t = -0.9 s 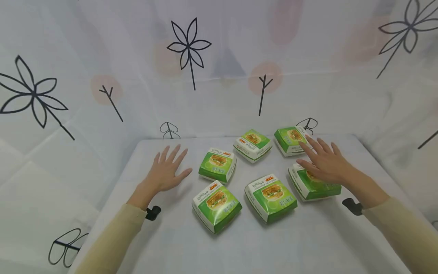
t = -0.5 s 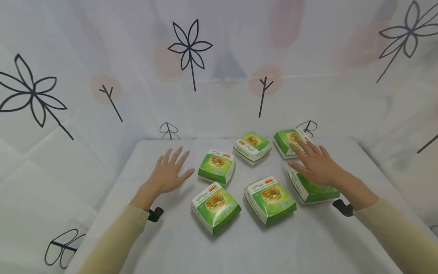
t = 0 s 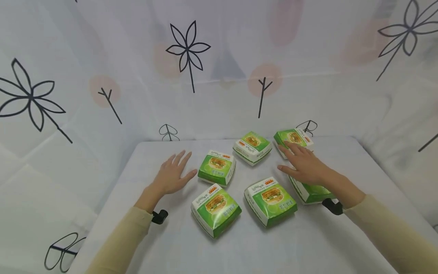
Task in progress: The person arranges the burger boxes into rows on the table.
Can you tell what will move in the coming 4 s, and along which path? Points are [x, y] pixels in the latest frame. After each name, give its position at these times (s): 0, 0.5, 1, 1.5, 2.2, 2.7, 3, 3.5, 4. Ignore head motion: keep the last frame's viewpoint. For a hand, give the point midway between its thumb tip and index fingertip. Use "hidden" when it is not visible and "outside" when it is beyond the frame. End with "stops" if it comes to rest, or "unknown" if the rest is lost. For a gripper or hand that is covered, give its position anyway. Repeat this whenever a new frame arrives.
left hand: [199, 163] [201, 163] [203, 163] [205, 160] [208, 162] [210, 166] [211, 167] [210, 163] [207, 167]
right hand: [286, 157] [277, 156] [269, 152] [255, 151] [238, 155] [234, 158] [234, 159] [236, 168] [236, 165]

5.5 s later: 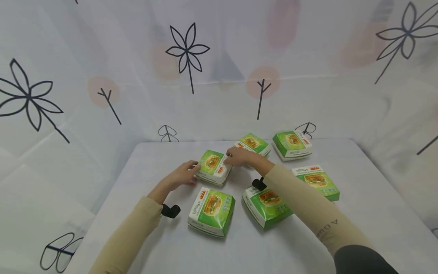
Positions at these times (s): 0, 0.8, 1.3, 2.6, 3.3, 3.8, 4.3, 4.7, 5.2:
green and white burger box: [214, 167] [214, 167] [214, 168] [211, 159] [205, 149] [201, 146] stops
left hand: [205, 166] [205, 163] [203, 164] [206, 158] [200, 148] [196, 146] [193, 148] [193, 148] [181, 145]
right hand: [231, 159] [231, 167] [232, 167] [227, 166] [220, 155] [217, 152] [217, 150] [218, 150] [228, 151]

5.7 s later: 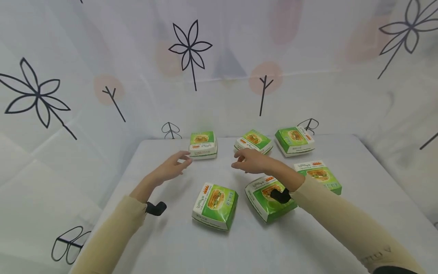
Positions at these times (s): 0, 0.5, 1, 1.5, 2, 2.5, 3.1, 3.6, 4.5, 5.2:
green and white burger box: [215, 206] [215, 206] [215, 206] [213, 205] [214, 202] [214, 201] [211, 201] stops
left hand: [197, 158] [207, 180] [212, 192] [212, 188] [210, 188] [206, 189] [204, 189] [207, 190] [201, 188] [202, 190]
right hand: [239, 163] [236, 181] [232, 192] [232, 194] [231, 194] [227, 185] [228, 186] [233, 195] [229, 187] [229, 186]

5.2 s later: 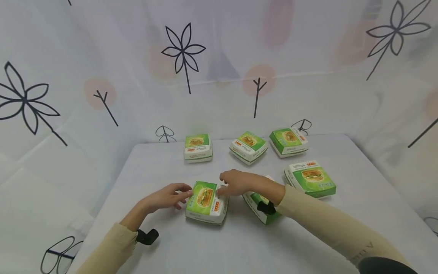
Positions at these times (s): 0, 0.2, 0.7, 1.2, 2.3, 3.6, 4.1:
green and white burger box: [207, 202] [207, 202] [209, 201] [209, 202] [195, 188] [192, 182] [192, 182]
left hand: [198, 193] [196, 198] [200, 191] [198, 192] [190, 174] [195, 160] [212, 153]
right hand: [225, 189] [223, 187] [228, 195] [228, 196] [215, 182] [237, 163] [252, 154]

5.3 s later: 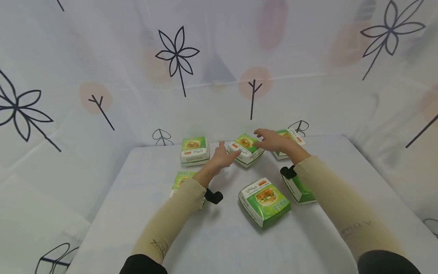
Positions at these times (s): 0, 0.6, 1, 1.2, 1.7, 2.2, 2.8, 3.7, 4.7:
right hand: [260, 139] [258, 139] [260, 145] [259, 145] [257, 140] [258, 143] [261, 141] [262, 147] [263, 147]

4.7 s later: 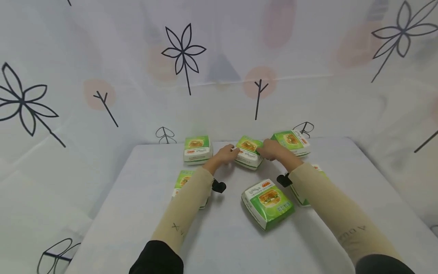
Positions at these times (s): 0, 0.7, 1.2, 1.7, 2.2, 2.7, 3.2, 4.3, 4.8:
green and white burger box: [248, 152] [249, 153] [243, 146] stops
green and white burger box: [301, 191] [301, 191] [301, 191] [301, 191] [301, 191] [301, 191] [301, 191] [315, 183] [314, 182]
left hand: [242, 148] [243, 152] [238, 145] [236, 145] [232, 141] [246, 152] [259, 182] [256, 194] [261, 180]
right hand: [268, 148] [266, 150] [259, 144] [257, 145] [261, 144] [270, 160] [279, 183] [274, 180] [283, 190]

